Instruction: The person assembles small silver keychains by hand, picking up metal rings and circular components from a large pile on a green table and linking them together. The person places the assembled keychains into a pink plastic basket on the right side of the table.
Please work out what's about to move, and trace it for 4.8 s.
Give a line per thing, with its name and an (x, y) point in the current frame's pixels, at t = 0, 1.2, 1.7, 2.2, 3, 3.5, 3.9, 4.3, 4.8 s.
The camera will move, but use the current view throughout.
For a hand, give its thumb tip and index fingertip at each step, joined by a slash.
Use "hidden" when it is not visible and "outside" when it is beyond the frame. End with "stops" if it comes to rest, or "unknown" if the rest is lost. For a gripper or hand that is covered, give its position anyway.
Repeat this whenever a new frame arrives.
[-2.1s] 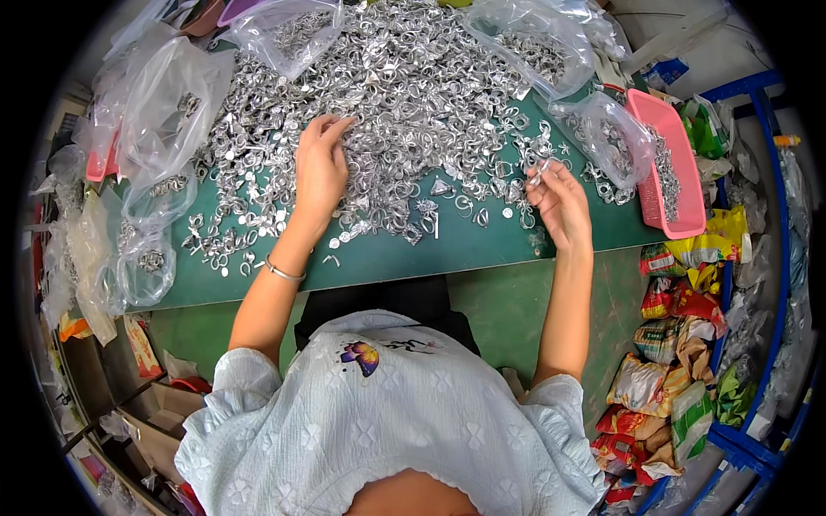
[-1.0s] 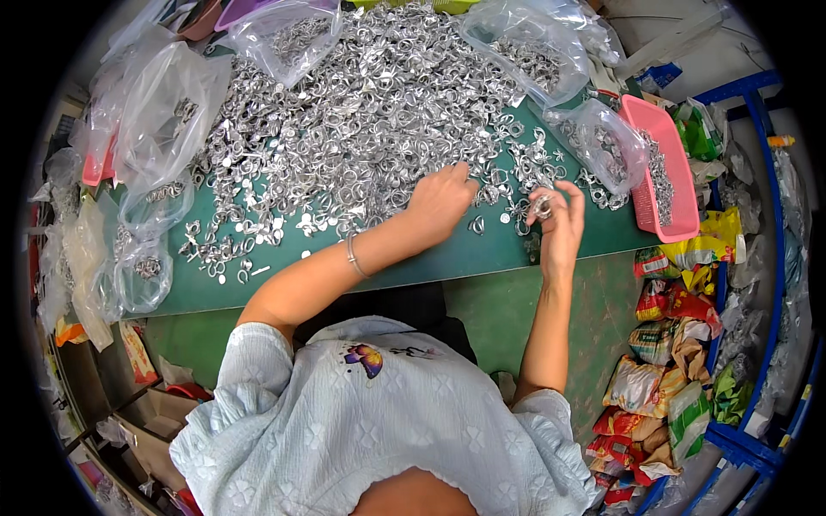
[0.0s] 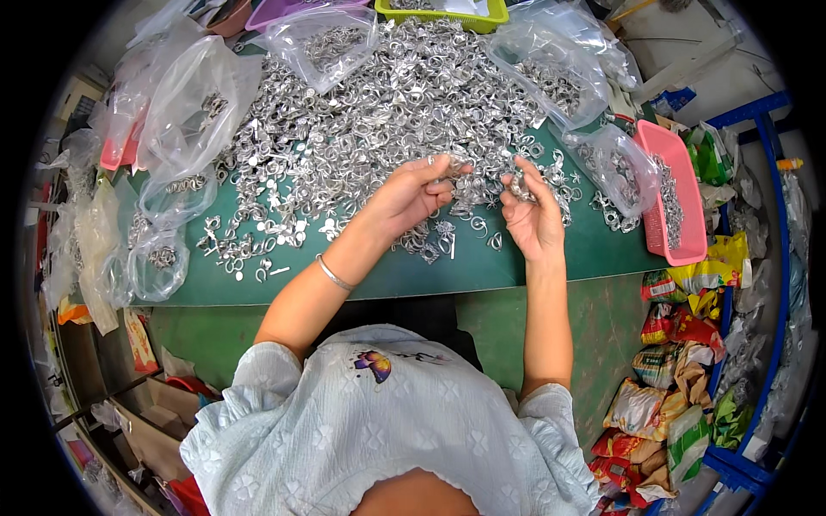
handful of silver rings: (520, 187) (573, 202) (590, 193) (606, 184) (584, 85) hidden hidden hidden hidden
handful of silver rings: hidden hidden hidden hidden hidden hidden (494, 199) (489, 210) (482, 224)
left hand: (448, 155)/(455, 166) (475, 229)/(478, 251) (477, 244)/(480, 266) (477, 249)/(480, 268) (463, 246)/(469, 266) (454, 261)/(468, 260) (436, 267)/(450, 259) (431, 269)/(445, 265) (414, 272)/(429, 269)
right hand: (529, 177)/(518, 163) (586, 184)/(580, 182) (539, 149)/(549, 139) (617, 178)/(615, 149) (587, 71)/(584, 72) (484, 214)/(490, 191) (491, 202)/(494, 191) (453, 204)/(460, 191) (487, 205)/(471, 200)

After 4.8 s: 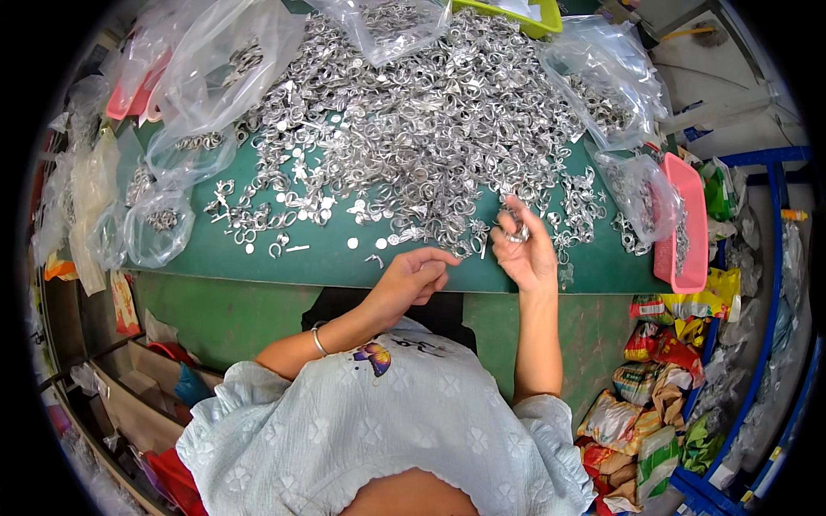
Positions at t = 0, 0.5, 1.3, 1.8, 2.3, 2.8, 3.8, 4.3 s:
handful of silver rings: (518, 230) (518, 220) (527, 238) (562, 180) (605, 114) hidden hidden hidden
left hand: (444, 267)/(458, 266) (437, 273)/(450, 272) (437, 276)/(450, 276) (431, 272)/(444, 273) (430, 272)/(442, 271) (420, 211)/(423, 171) (317, 187)/(314, 177) (354, 195)/(350, 166)
right hand: (525, 211)/(510, 203) (508, 217)/(515, 224) (542, 215)/(528, 224) (573, 159)/(557, 150) (617, 115)/(616, 108) (440, 212)/(436, 177) (345, 209)/(349, 181) (429, 174)/(442, 166)

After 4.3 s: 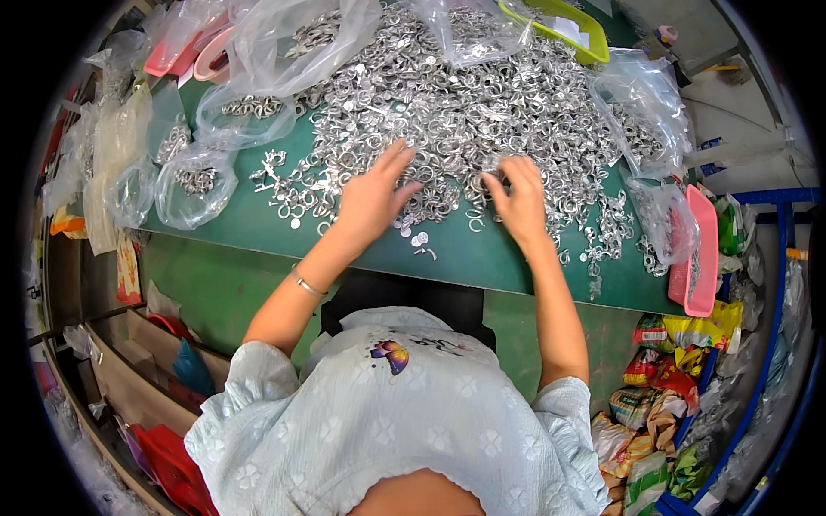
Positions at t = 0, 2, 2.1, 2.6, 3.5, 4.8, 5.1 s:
left hand: (412, 186)/(412, 157) (388, 211)/(388, 189) (387, 211)/(387, 189) (385, 209)/(382, 187) (433, 250)/(438, 231) (452, 267)/(460, 262) (451, 268)/(460, 262)
right hand: (486, 176)/(499, 171) (522, 209)/(523, 203) (527, 206)/(527, 202) (512, 187)/(514, 192) (512, 192)/(512, 177) (506, 180)/(514, 176) (528, 177)/(528, 176)

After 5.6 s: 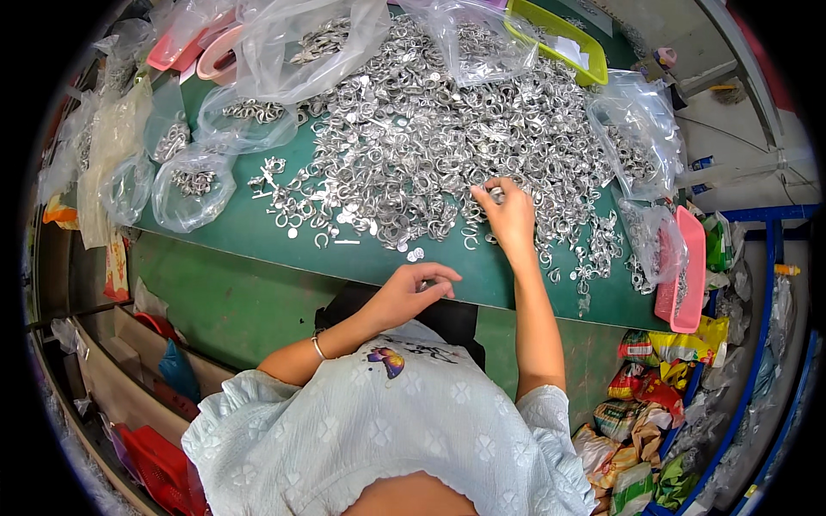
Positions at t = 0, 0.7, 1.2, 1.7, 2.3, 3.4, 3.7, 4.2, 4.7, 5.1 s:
small bunch of silver rings: hidden hidden hidden (489, 227) (493, 227) (438, 231) (450, 227) (471, 221) (475, 236) (479, 251)
left hand: (449, 286)/(457, 282) (450, 289)/(459, 284) (450, 288)/(459, 283) (445, 273)/(460, 274) (408, 236)/(454, 244) (388, 250)/(388, 241) (371, 241)/(372, 234) (376, 227)/(379, 217) (421, 242)/(422, 219) (453, 251)/(457, 226)
right hand: (481, 187)/(494, 188) (465, 215)/(475, 204) (451, 211)/(469, 216) (495, 224)/(483, 232) (499, 226)/(492, 236) (429, 238)/(429, 223) (410, 243)/(405, 229) (482, 211)/(473, 219) (486, 220)/(478, 230) (479, 228)/(473, 237)

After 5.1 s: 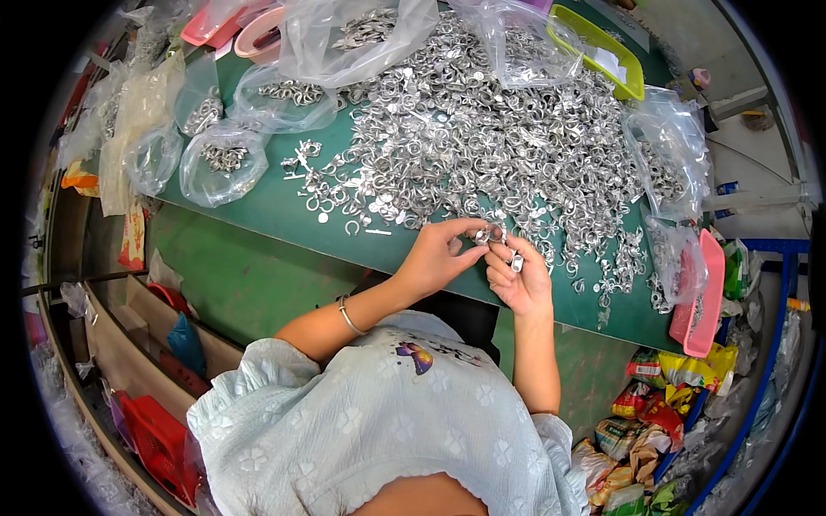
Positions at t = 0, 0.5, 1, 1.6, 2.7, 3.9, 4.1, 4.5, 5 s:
small bunch of silver rings: (508, 253) (500, 253) (502, 261) (537, 238) (497, 245) hidden hidden hidden hidden
handful of silver rings: hidden hidden hidden hidden hidden (414, 268) (416, 266) (426, 250) (428, 257)
left hand: (483, 251)/(489, 226) (477, 252)/(484, 231) (468, 247)/(474, 240) (471, 220)/(487, 214) (364, 190)/(372, 162) (429, 257)/(449, 233) (430, 251)/(447, 227) (421, 228)/(442, 231) (430, 236)/(446, 225)
right hand: (510, 231)/(503, 238) (509, 236)/(495, 239) (503, 257)/(499, 249) (532, 234)/(540, 229) (510, 224)/(484, 236) (463, 162)/(468, 157) (476, 172)/(479, 175) (468, 194)/(475, 188) (470, 187)/(474, 183)

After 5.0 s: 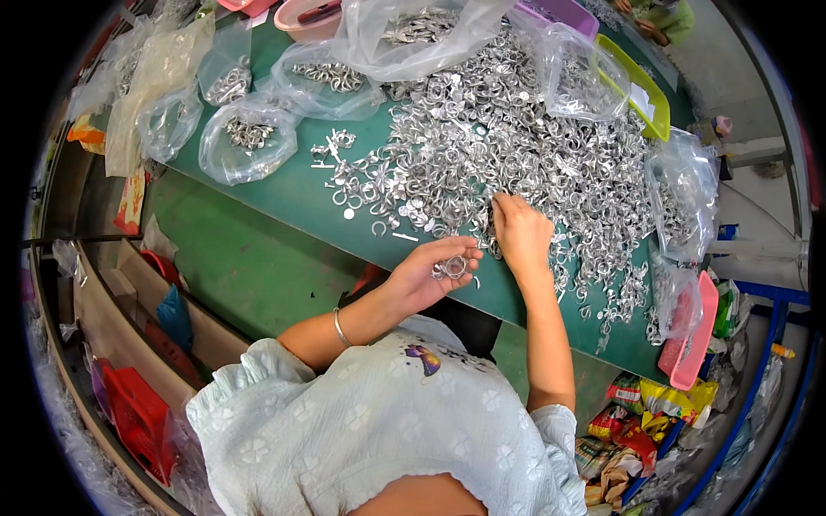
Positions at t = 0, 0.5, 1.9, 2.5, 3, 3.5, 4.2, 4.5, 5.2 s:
handful of silver rings: (450, 267) (460, 268) (465, 269) (471, 264) (467, 266) (473, 267) (467, 279) (468, 280) (494, 252)
left hand: (456, 247)/(472, 238) (468, 245)/(480, 228) (476, 242)/(497, 238) (469, 232)/(492, 244) (470, 242)/(490, 240) (474, 236)/(497, 243) (485, 260)/(495, 256) (487, 261)/(497, 254) (514, 259)/(519, 243)
right hand: (500, 204)/(504, 200) (524, 217)/(525, 214) (505, 244)/(506, 241) (480, 272)/(486, 246) (520, 250)/(512, 245) (516, 259)/(511, 249) (559, 228)/(554, 226) (555, 231)/(555, 235) (537, 254)/(539, 252)

